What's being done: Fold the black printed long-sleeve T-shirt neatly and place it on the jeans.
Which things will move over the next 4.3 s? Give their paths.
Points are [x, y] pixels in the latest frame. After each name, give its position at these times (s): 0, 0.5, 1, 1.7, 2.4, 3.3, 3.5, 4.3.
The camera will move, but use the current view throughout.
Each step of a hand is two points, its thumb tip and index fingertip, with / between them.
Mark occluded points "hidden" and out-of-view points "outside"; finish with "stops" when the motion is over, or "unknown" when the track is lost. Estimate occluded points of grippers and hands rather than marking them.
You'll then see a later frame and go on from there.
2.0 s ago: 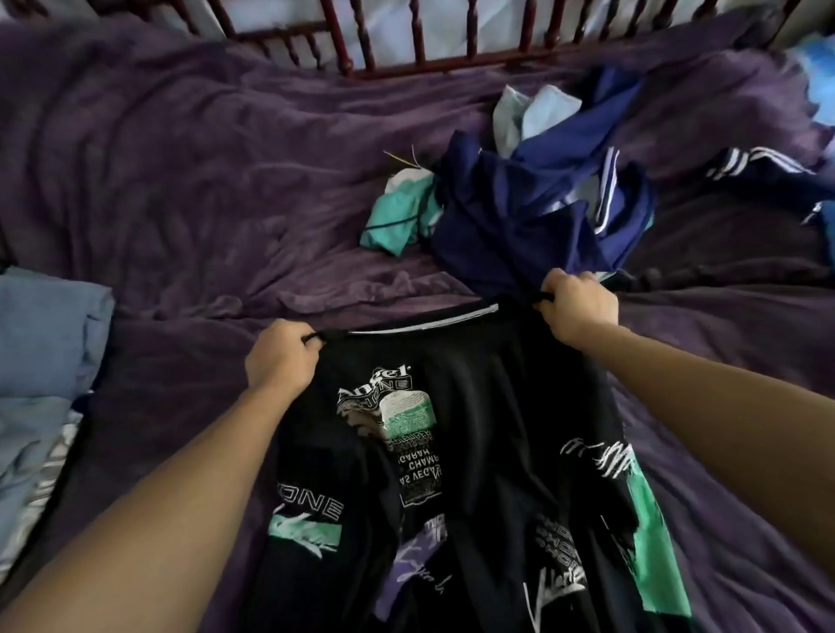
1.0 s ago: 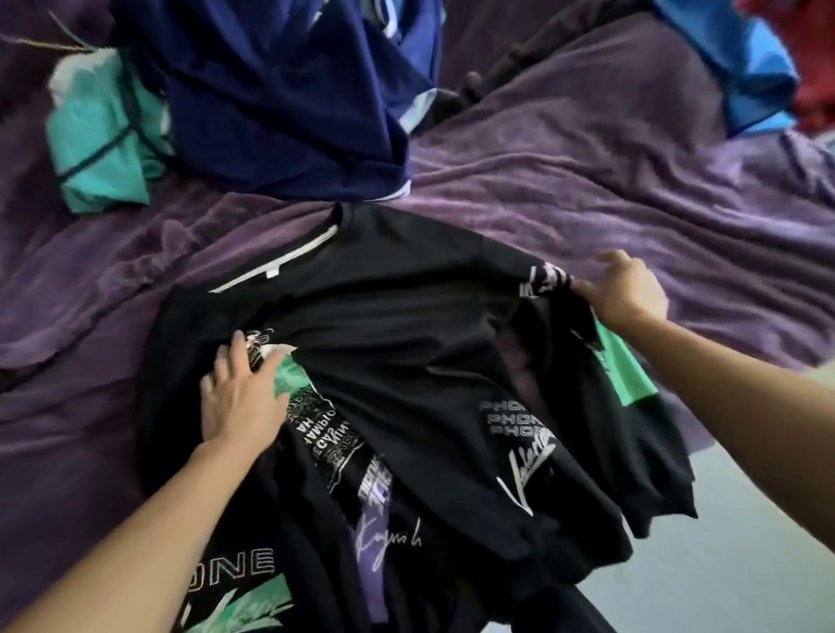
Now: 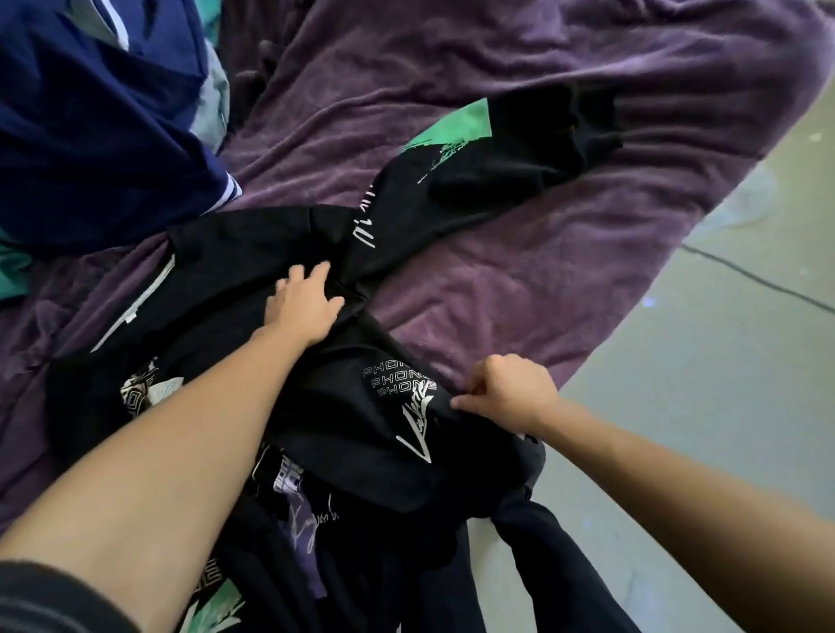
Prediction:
black printed long-sleeve T-shirt: [294, 392] [310, 394] [314, 407] [308, 491] [263, 502] [229, 483] [199, 509] [256, 505]
left hand: [340, 296]/[323, 262] [334, 328]/[309, 308] [395, 598]/[383, 571] outside outside/[39, 625] [22, 537]/[12, 503] outside [115, 486]/[134, 436]
right hand: [449, 402]/[476, 396] [522, 365]/[545, 335] [507, 395]/[498, 376] [356, 575]/[343, 544] outside/[222, 583] outside outside outside

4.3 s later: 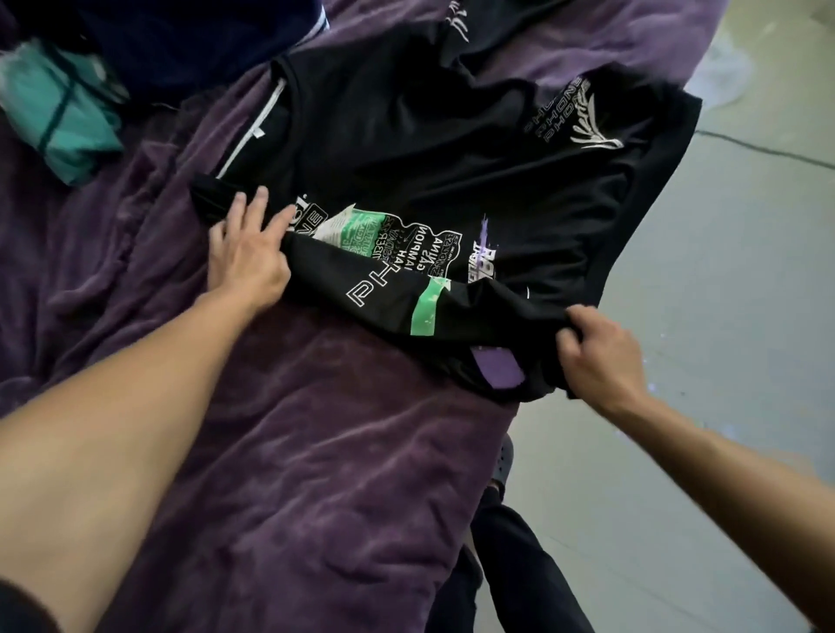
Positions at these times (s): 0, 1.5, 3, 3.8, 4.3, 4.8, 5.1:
black printed long-sleeve T-shirt: [431, 215] [432, 201] [439, 175] [472, 120] [458, 165] [460, 126] [481, 53]
left hand: [272, 256]/[287, 203] [228, 204]/[211, 190] [325, 202]/[319, 187] [342, 233]/[327, 226] [432, 227]/[409, 214] outside/[433, 17] outside/[436, 19]
right hand: [567, 329]/[564, 334] [617, 313]/[605, 337] [498, 89]/[513, 78] [561, 176]/[543, 179] [571, 124]/[570, 130] outside outside/[466, 6]

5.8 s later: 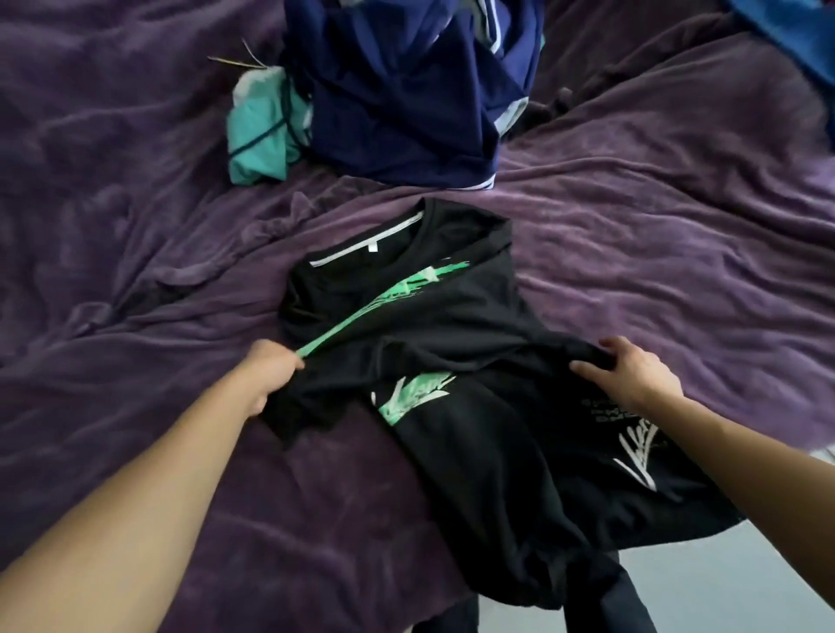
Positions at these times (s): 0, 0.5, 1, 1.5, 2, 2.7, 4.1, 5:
black printed long-sleeve T-shirt: [457, 385] [463, 387] [474, 394] [449, 393] [466, 410] [483, 417] [430, 345] [410, 311]
left hand: [302, 366]/[298, 367] [466, 274]/[444, 236] [421, 264]/[391, 243] [279, 419]/[252, 419] [598, 528]/[588, 489] [507, 564]/[461, 565] [447, 478]/[442, 401] [317, 311]/[295, 307]
right hand: [571, 365]/[600, 346] [682, 453]/[697, 443] [579, 500]/[569, 490] [545, 461]/[551, 468] [646, 425]/[645, 435] [672, 584]/[606, 506] [562, 427]/[511, 372] [449, 252]/[448, 218]

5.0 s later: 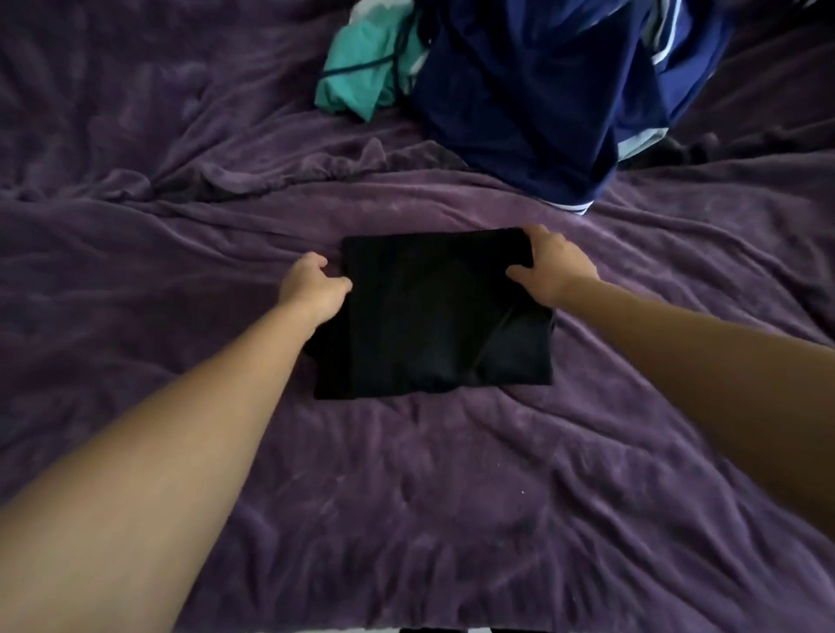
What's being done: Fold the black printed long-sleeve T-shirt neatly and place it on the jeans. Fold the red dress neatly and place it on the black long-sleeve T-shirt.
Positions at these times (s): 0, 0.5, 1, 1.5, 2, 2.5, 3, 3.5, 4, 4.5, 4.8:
black printed long-sleeve T-shirt: [441, 313] [439, 323] [417, 349] [77, 565] outside outside outside outside outside stops
left hand: [345, 274]/[326, 261] [371, 276]/[318, 275] [344, 354]/[314, 309] outside outside outside outside outside outside outside outside/[78, 632]
right hand: [509, 268]/[523, 231] [489, 277]/[539, 250] [469, 297]/[485, 242] [138, 452]/[148, 351] outside outside outside outside outside outside outside

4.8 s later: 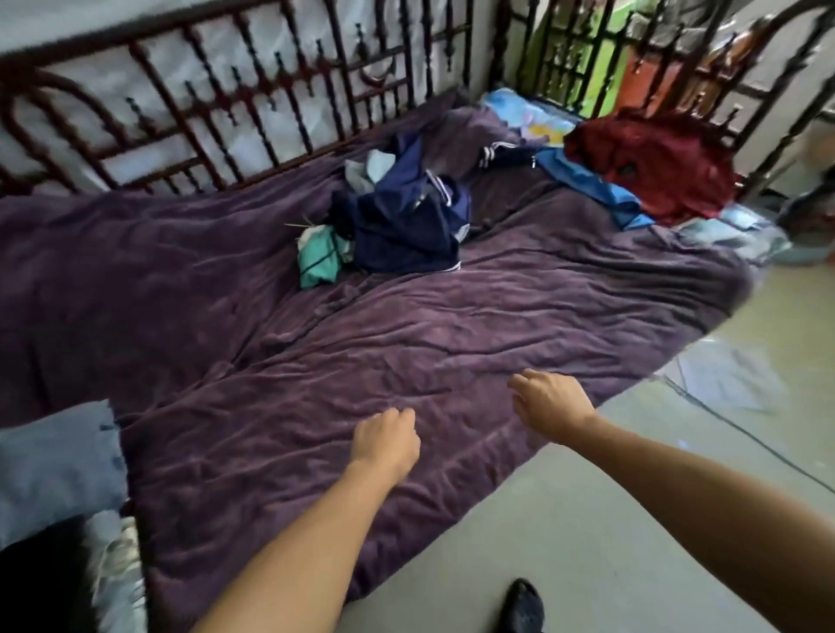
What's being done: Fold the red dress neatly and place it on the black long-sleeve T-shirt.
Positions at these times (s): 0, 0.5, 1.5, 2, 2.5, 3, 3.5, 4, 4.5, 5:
red dress: [655, 163] [655, 163] [655, 163] [654, 158] [668, 138] [600, 244] [590, 253] [587, 262] [579, 291] [535, 331]
light blue jacket with navy striped sleeves: [584, 180] [584, 180] [584, 180] [584, 180] [584, 180] [584, 180] [584, 180] [591, 216] [605, 212] [611, 215]
left hand: [410, 425]/[406, 419] [502, 337]/[493, 337] [637, 214]/[627, 220] [629, 218]/[619, 224] [555, 223]/[547, 228] [540, 271]/[532, 276] [588, 259]/[587, 230] [592, 254]/[562, 251] [540, 296]/[527, 300] [477, 361]/[464, 363]
right hand: [514, 395]/[518, 393] [595, 306]/[593, 305] [691, 180]/[692, 173] [676, 155]/[677, 161] [653, 154]/[656, 167] [636, 287]/[621, 281] [631, 268]/[636, 270] [619, 232]/[628, 222] [684, 143]/[677, 145] [614, 238]/[605, 244]

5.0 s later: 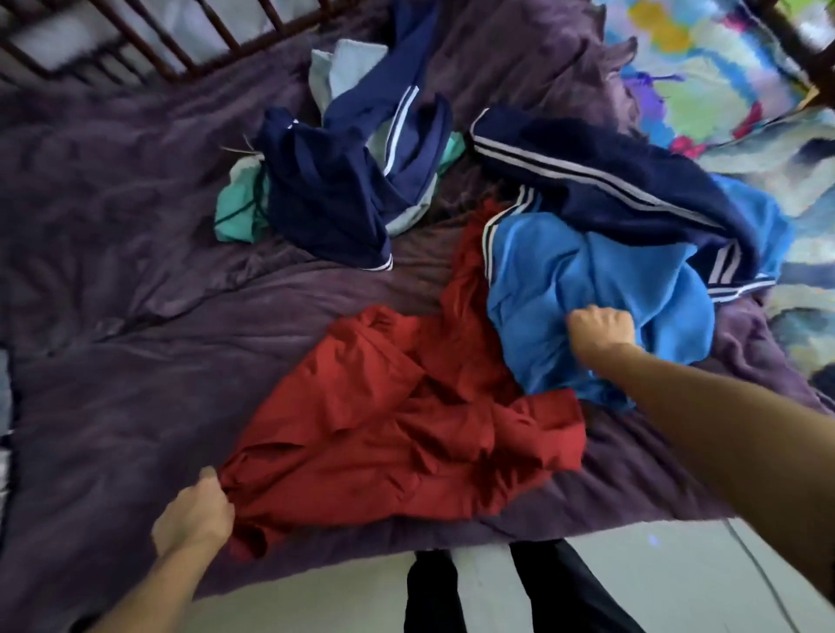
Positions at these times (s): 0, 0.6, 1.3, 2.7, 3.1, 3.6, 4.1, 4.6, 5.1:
red dress: [404, 418] [382, 428] [387, 424] [493, 313] [471, 355] [438, 412] [358, 453] outside hidden
light blue jacket with navy striped sleeves: [613, 268] [568, 280] [593, 268] [744, 114] stops
left hand: [212, 495]/[209, 482] [372, 352]/[369, 320] [342, 372]/[348, 359] [377, 298]/[358, 304] [477, 294]/[491, 265] [481, 326]/[487, 311] [322, 306]/[314, 266] unknown
right hand: [583, 322]/[576, 319] [428, 468]/[440, 459] [547, 340]/[561, 274] [642, 308]/[644, 303] [574, 327]/[580, 326] [604, 422]/[613, 436] [458, 319]/[472, 323] unknown

